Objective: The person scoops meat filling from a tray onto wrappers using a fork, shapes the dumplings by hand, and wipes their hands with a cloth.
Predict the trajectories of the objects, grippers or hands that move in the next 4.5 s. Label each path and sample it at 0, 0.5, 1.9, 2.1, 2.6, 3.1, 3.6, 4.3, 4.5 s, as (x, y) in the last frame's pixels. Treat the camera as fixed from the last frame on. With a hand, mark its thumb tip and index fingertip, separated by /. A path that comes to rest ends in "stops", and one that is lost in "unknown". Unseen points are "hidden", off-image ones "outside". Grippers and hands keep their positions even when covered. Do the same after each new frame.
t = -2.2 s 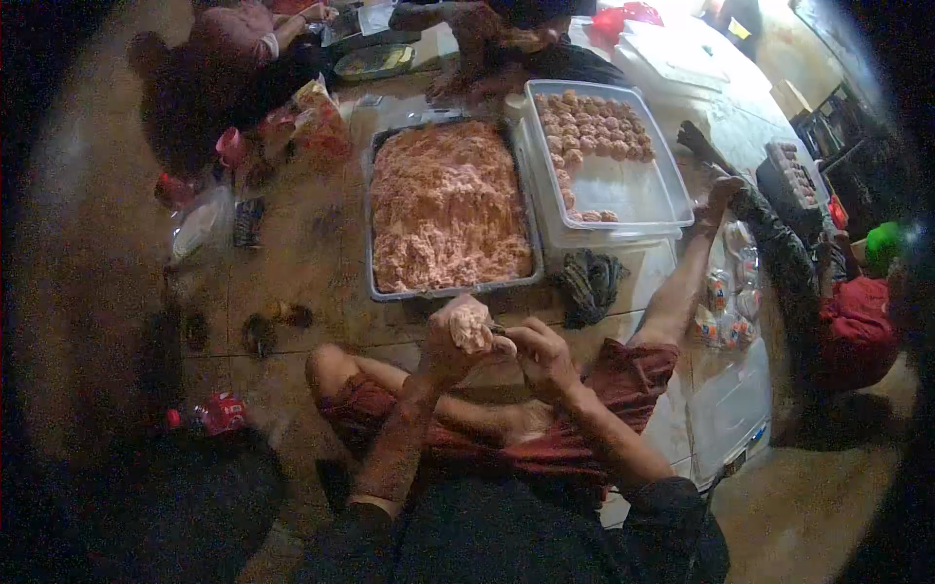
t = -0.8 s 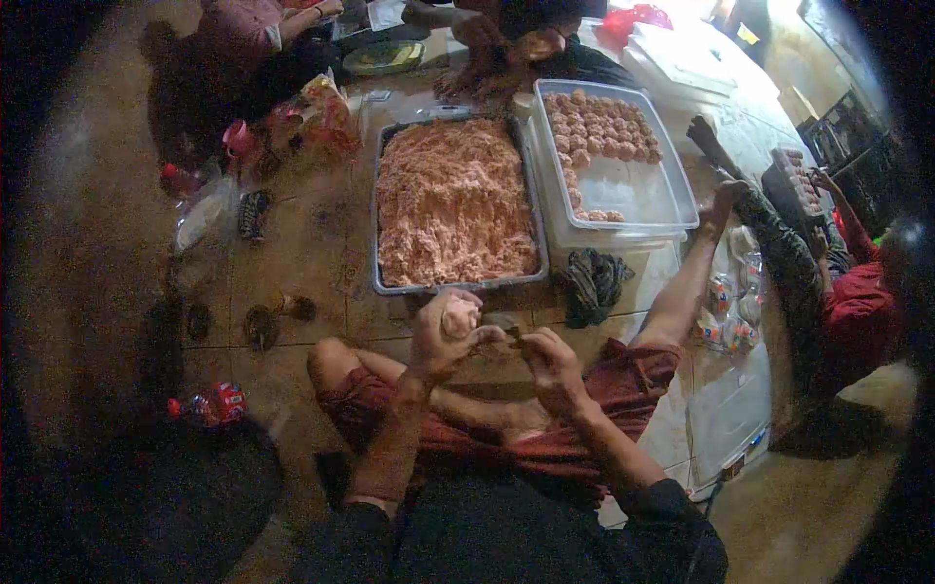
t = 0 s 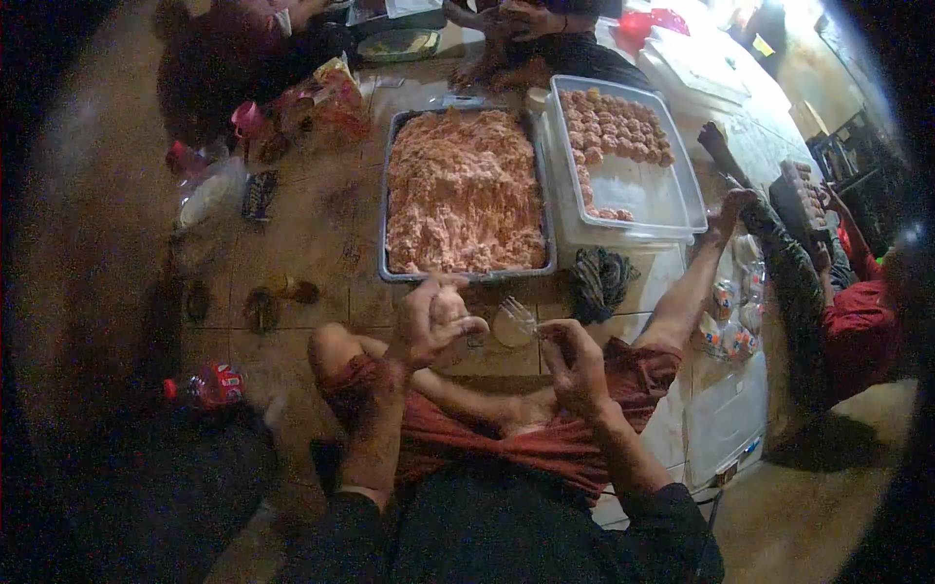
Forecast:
metal fork: (532, 327) (500, 334) (516, 306) (494, 322) (502, 266) (481, 328) (488, 329) (477, 337) (479, 336)
meat-filled dumpling: (447, 307) (470, 318) (438, 310) (436, 314) (449, 317) (444, 315) (454, 317) (446, 322) (450, 326)
left hand: (478, 318)/(459, 283) (497, 311)/(473, 302) (467, 330)/(451, 304) (471, 326)/(455, 308) (477, 335)/(460, 320) (470, 326)/(455, 311) (473, 329)/(466, 311) (477, 344)/(463, 325) (481, 333)/(465, 323)
right hand: (543, 349)/(539, 330) (520, 351)/(512, 334) (535, 324)/(535, 313) (518, 335)/(518, 327) (516, 284)/(516, 275) (506, 345)/(507, 328) (509, 341)/(510, 334) stops

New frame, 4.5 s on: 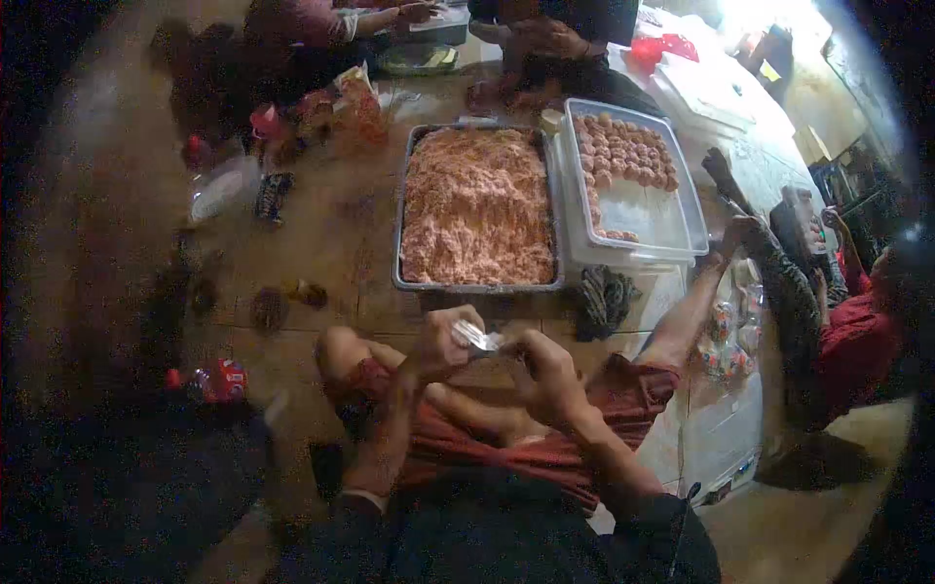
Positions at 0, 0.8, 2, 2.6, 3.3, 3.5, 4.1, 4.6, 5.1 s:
metal fork: (491, 345) (487, 345) (506, 335) (496, 333) (484, 331) (499, 324) (480, 336) (512, 253) (512, 253)
meat-filled dumpling: (462, 334) (462, 323) (454, 330) (430, 357) (418, 329) (432, 332) (440, 327) (496, 288) (645, 238)
left hand: (491, 342)/(476, 332) (487, 381)/(471, 290) (476, 344)/(463, 331) (460, 366)/(441, 358) (460, 337)/(437, 323) (465, 334)/(447, 322) (469, 346)/(456, 320) (465, 312)/(480, 270) (458, 331)/(462, 315)
right hand: (517, 354)/(517, 345) (497, 352)/(499, 347) (521, 350)/(518, 340) (433, 270)/(429, 254) (492, 340)/(491, 332) (501, 339)/(498, 330) (498, 338)/(500, 329) (512, 297)/(513, 265) (640, 217)/(648, 230)

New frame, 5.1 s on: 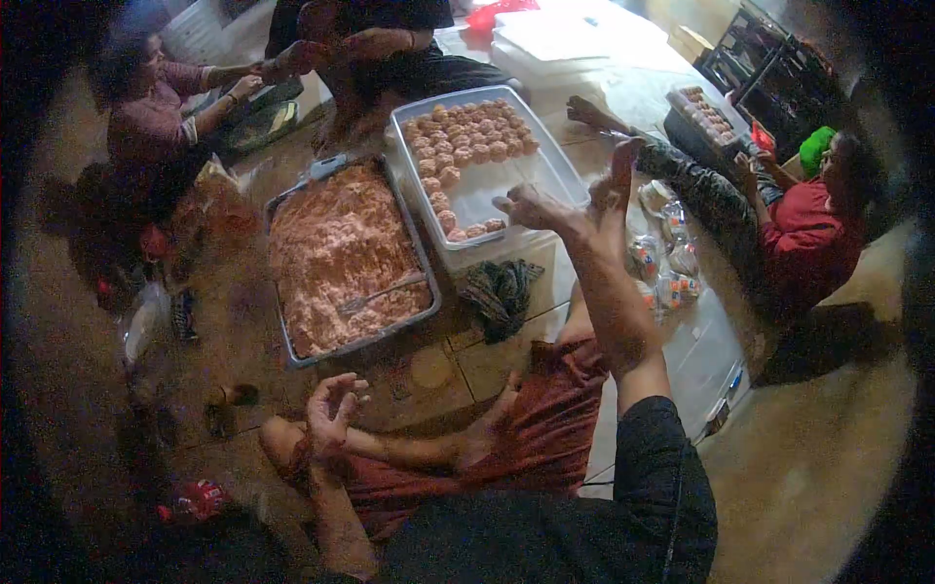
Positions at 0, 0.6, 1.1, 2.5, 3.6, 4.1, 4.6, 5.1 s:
left hand: (351, 393)/(351, 375) (347, 397)/(362, 365) (278, 384)/(336, 344) (435, 388)/(426, 366) (444, 384)/(443, 368) (441, 374)/(426, 359) (438, 377)/(423, 362) (401, 373)/(400, 379)
right hand: (497, 200)/(514, 207) (534, 178)/(536, 175) (384, 374)/(374, 370) (471, 345)/(454, 325) (429, 287)/(453, 282) (412, 291)/(420, 284) (401, 309)/(397, 303) (484, 319)/(476, 303)

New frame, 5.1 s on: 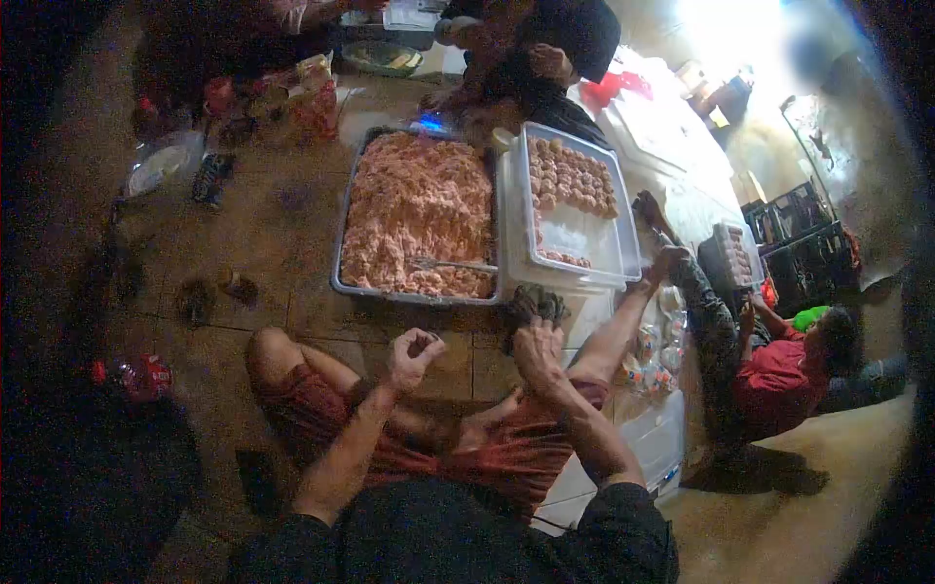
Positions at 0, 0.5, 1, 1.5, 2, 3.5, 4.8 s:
metal fork: (454, 264) (455, 263) (445, 232) hidden hidden hidden (434, 339)
round dumpling wrapper: hidden (439, 373) (445, 372) (443, 372) (441, 371) (441, 367) (405, 335)
left hand: (439, 343)/(433, 349) (437, 364)/(432, 355) (437, 372)/(447, 350) (439, 360)/(439, 343) (440, 360)/(435, 343) (438, 360)/(422, 347) (345, 297)/(420, 299)
right hand: (522, 330)/(520, 314) (485, 273)/(491, 269) (470, 252)/(456, 226) (421, 247)/(413, 233) (426, 258)/(419, 254) (379, 251)/(379, 249) (467, 359)/(451, 337)

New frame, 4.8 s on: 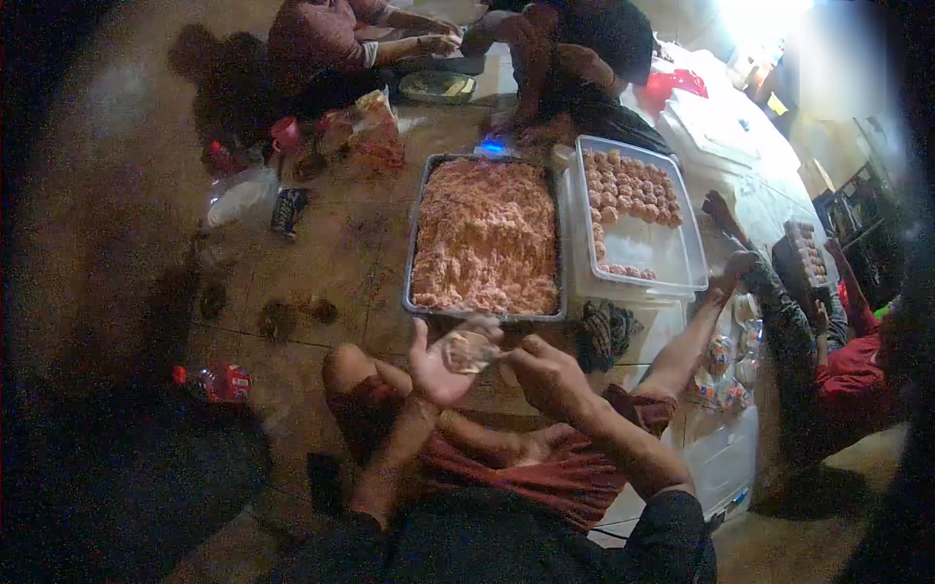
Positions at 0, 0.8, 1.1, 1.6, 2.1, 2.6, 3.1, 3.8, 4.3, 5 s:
metal fork: (497, 355) hidden hidden (491, 348) (455, 296) (437, 284) (481, 355) (481, 354) (487, 370) (495, 348)
round dumpling wrapper: (466, 350) (441, 377) (438, 377) (437, 366) (441, 377) (442, 372) (436, 349) (441, 355) (444, 364) (478, 376)
left hand: (410, 316)/(480, 317) (403, 344)/(450, 354) (398, 347)/(445, 356) (404, 324)/(469, 343) (411, 342)/(455, 355) (403, 339)/(452, 345) (400, 320)/(454, 319) (401, 329)/(457, 324) (406, 335)/(460, 335) (433, 338)/(455, 321)
right hand: (526, 373)/(511, 353) (447, 270)/(440, 255) (447, 289)/(446, 279) (511, 353)/(499, 344) (472, 311)/(471, 295) (461, 303)/(456, 290) (502, 372)/(500, 361) (500, 368)/(492, 351) (508, 384)/(498, 371) (493, 370)/(491, 361)

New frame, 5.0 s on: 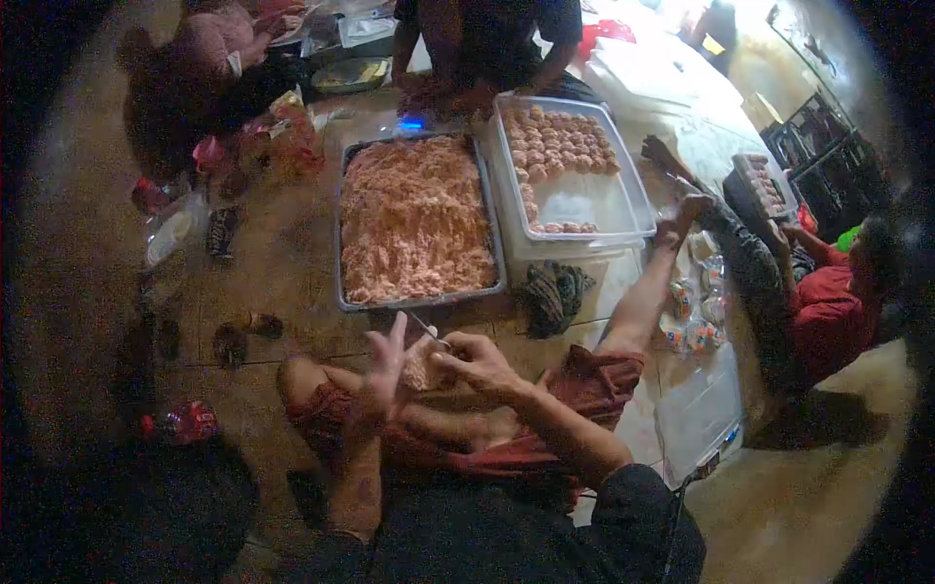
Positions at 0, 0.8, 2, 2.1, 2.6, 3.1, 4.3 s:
metal fork: (432, 334) (443, 350) hidden hidden hidden (443, 361) (451, 340)
round dumpling wrapper: (424, 365) (402, 342) (399, 354) (401, 350) (409, 346) (404, 349) (393, 344)
left hand: (370, 335)/(393, 312) (415, 348)/(415, 327) (426, 366)/(411, 341) (431, 354)/(413, 334) (420, 368)/(417, 335) (430, 348)/(411, 346) (426, 349)/(406, 342)
right hand: (435, 358)/(432, 348) (457, 367)/(451, 357) (449, 381)/(440, 377) (447, 374)/(437, 367) (441, 374)/(428, 365) (466, 376)/(458, 362) (463, 355)/(466, 350)

